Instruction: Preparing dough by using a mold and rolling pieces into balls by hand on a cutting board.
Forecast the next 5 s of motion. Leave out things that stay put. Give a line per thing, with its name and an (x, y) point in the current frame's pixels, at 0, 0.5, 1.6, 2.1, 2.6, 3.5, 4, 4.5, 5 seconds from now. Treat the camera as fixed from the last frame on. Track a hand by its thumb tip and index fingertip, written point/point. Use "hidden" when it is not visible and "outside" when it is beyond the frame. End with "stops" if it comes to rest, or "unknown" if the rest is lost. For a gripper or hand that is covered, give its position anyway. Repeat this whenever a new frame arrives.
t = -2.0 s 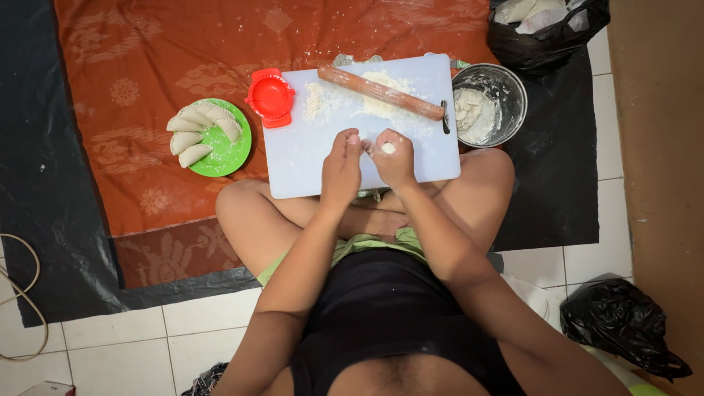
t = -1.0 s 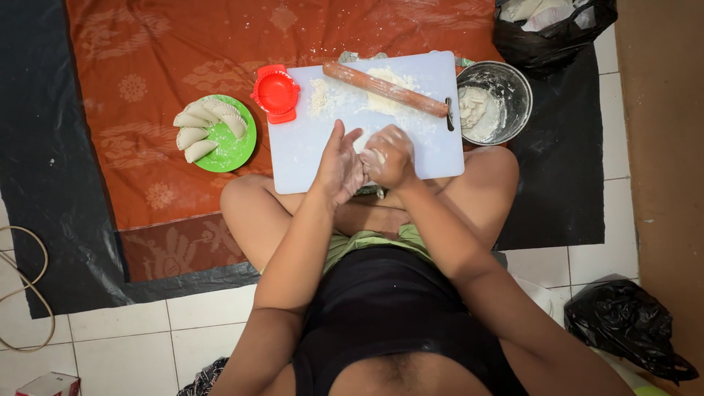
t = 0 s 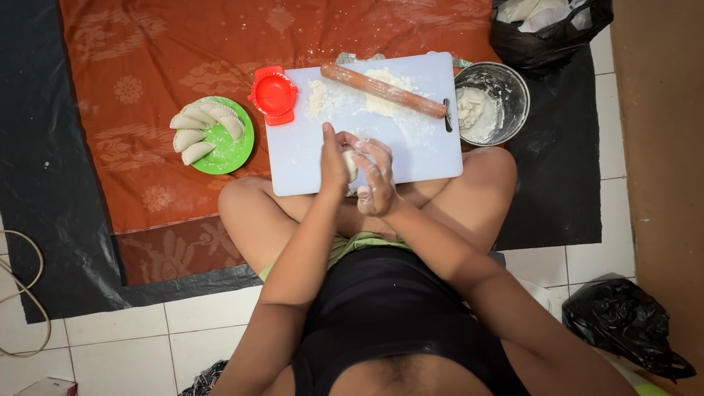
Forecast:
small white dough ball: (349, 165) (385, 157) (391, 154) (344, 150) (360, 165) (383, 155) (334, 156) (372, 159) (357, 153)
left hand: (323, 128)/(355, 146) (353, 132)/(362, 133) (342, 132)/(372, 136) (347, 142)/(340, 127) (344, 129)/(363, 133) (357, 148)/(371, 139) (347, 139)/(349, 153) (342, 133)/(358, 131) (366, 144)/(361, 130)
right hand: (363, 191)/(349, 153) (385, 139)/(375, 147) (372, 147)/(381, 143) (392, 166)/(363, 139) (366, 169)/(353, 148) (387, 130)/(388, 127) (385, 152)/(363, 142) (361, 147)/(368, 158) (397, 143)/(377, 120)

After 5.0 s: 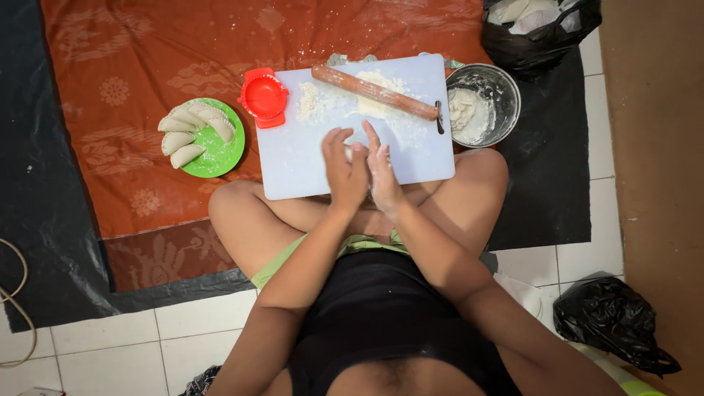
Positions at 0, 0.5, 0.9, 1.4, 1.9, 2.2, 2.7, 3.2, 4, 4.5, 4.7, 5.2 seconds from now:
small white dough ball: (349, 154) (351, 154) (383, 151) (332, 140) (343, 156) (369, 148) (358, 154) (348, 160) (351, 160) (353, 159) (371, 146) (360, 141)
left hand: (358, 146)/(353, 131) (338, 131)/(355, 147) (355, 129)/(370, 139) (336, 132)/(335, 122) (317, 125)/(337, 130) (334, 131)/(356, 132) (328, 130)/(337, 131) (324, 122)/(338, 124) (335, 131)/(342, 120) (326, 122)/(353, 126) (330, 124)/(345, 117) (362, 144)/(358, 124)
right hand: (389, 144)/(368, 121) (375, 168)/(358, 140) (362, 142)/(372, 151) (379, 144)/(362, 118) (347, 176)/(345, 141) (351, 145)/(362, 146) (378, 151)/(362, 123) (345, 154)/(331, 141) (391, 155)/(367, 124) (362, 165)/(340, 144) (367, 135)/(359, 140) (379, 138)/(366, 131)

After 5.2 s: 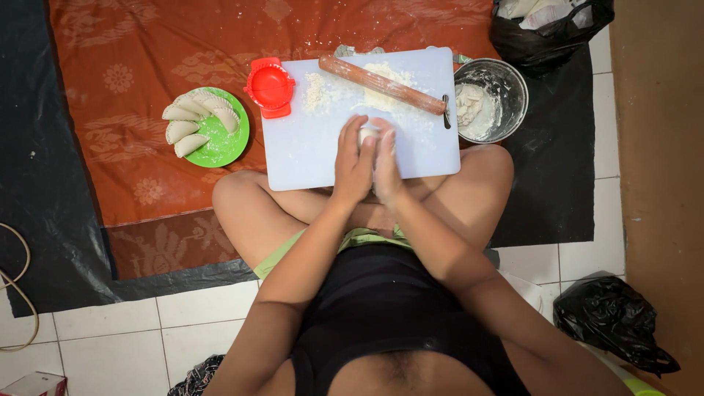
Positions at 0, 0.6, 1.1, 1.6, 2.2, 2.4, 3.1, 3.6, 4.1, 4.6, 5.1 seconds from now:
small white dough ball: (367, 135) (368, 151) (381, 146) (349, 150) (390, 142) (364, 136) (369, 146) (357, 142) (345, 137) (396, 140) (327, 140)
left hand: (370, 137)/(366, 117) (348, 116)/(350, 118) (368, 134)/(358, 112) (336, 125)/(356, 141) (349, 127)/(361, 122) (374, 134)/(367, 121) (354, 116)/(352, 112) (375, 138)/(373, 111) (355, 124)/(357, 137) (353, 129)/(361, 127) (340, 124)/(345, 140)
right hand: (386, 132)/(373, 125) (373, 160)/(358, 135) (394, 122)/(383, 132) (373, 161)/(358, 139) (363, 136)/(388, 133) (388, 131)/(378, 119) (367, 141)/(361, 138) (399, 127)/(375, 118) (381, 165)/(372, 132) (373, 129)/(383, 146) (380, 139)/(359, 132)

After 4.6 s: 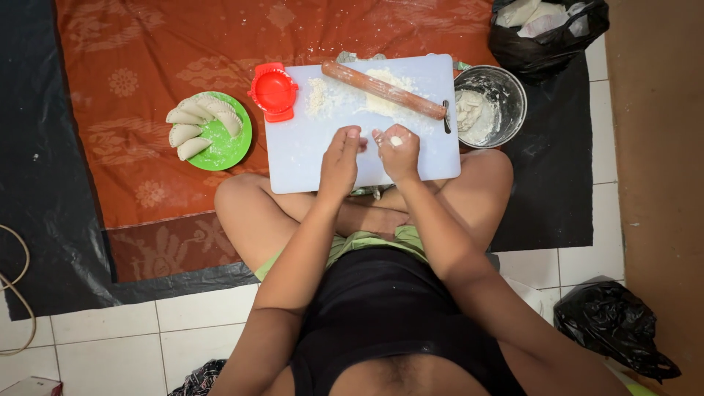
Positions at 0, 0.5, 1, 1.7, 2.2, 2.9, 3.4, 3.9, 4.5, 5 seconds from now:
small white dough ball: (396, 142) (327, 142) (388, 151) (343, 148) (386, 147) (337, 148) (387, 143) (336, 143) (385, 152) hidden
left hand: (353, 131)/(361, 129) (340, 126)/(345, 142) (362, 129)/(369, 139) (330, 123)/(351, 144) (357, 134)/(367, 134) (348, 129)/(354, 156) (364, 134)/(370, 135) (344, 131)/(347, 132) (359, 127)/(370, 129) (372, 138)/(365, 119)
right hand: (373, 132)/(383, 148) (379, 141)/(359, 134) (384, 138)/(377, 154) (392, 140)/(367, 139) (373, 140)/(376, 152) (376, 147)/(360, 139) (367, 137)/(377, 145) (388, 137)/(363, 123) (385, 135)/(375, 155) (396, 132)/(375, 120)

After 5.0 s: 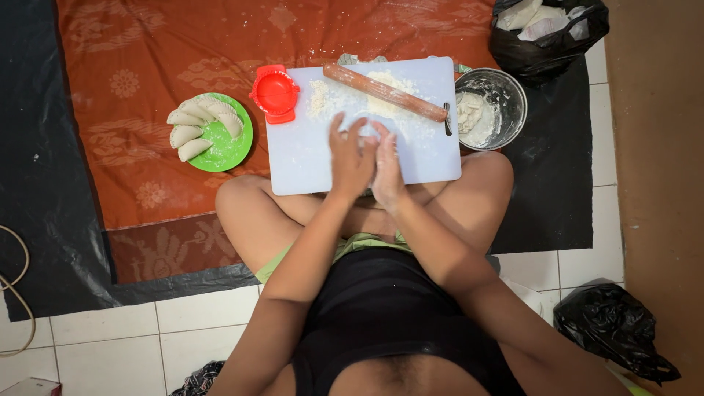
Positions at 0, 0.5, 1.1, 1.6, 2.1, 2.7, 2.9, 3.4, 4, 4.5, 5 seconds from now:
small white dough ball: hidden hidden (383, 154) (335, 144) (390, 150) (329, 143) (334, 150) (396, 152) (333, 150) (394, 150) (344, 143)
left hand: (371, 140)/(364, 121) (349, 128)/(358, 141) (370, 140)/(372, 132) (351, 129)/(347, 143) (345, 127)/(365, 130) (345, 126)/(344, 141) (348, 127)/(350, 157) (371, 143)/(370, 135) (340, 128)/(355, 155) (337, 127)/(372, 148) (331, 125)/(344, 130)
right hand: (395, 134)/(374, 121) (377, 158)/(358, 135) (399, 125)/(379, 142) (378, 152)/(357, 143) (374, 139)/(379, 154) (382, 145)/(356, 137) (370, 163)/(356, 147) (377, 137)/(383, 158) (401, 147)/(368, 143) (409, 126)/(386, 152) (409, 135)/(384, 112)

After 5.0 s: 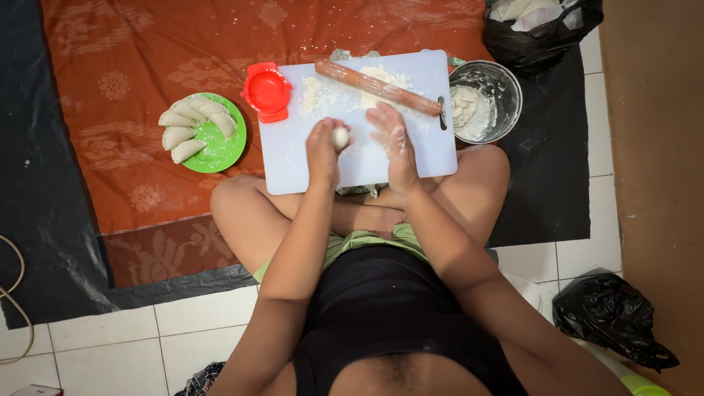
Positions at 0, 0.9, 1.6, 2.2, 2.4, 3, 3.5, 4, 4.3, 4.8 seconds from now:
small white dough ball: (340, 137) (386, 152) (343, 152) (382, 149) (380, 150) (372, 157) (375, 145) (350, 145) (377, 145) (349, 144)
left hand: (326, 119)/(339, 124) (353, 134)/(363, 128) (322, 122)/(339, 129) (359, 131)/(365, 125) (360, 132)/(357, 117) (340, 111)/(352, 116) (367, 139)/(371, 126) (340, 116)/(354, 134) (357, 126)/(360, 108) (357, 139)/(354, 127)
right hand: (404, 127)/(379, 105) (404, 121)/(384, 153) (362, 157)/(345, 136) (394, 118)/(382, 145) (381, 135)/(363, 119) (367, 152)/(354, 146) (393, 119)/(375, 131) (372, 158)/(356, 137) (363, 131)/(369, 141) (384, 132)/(362, 119)

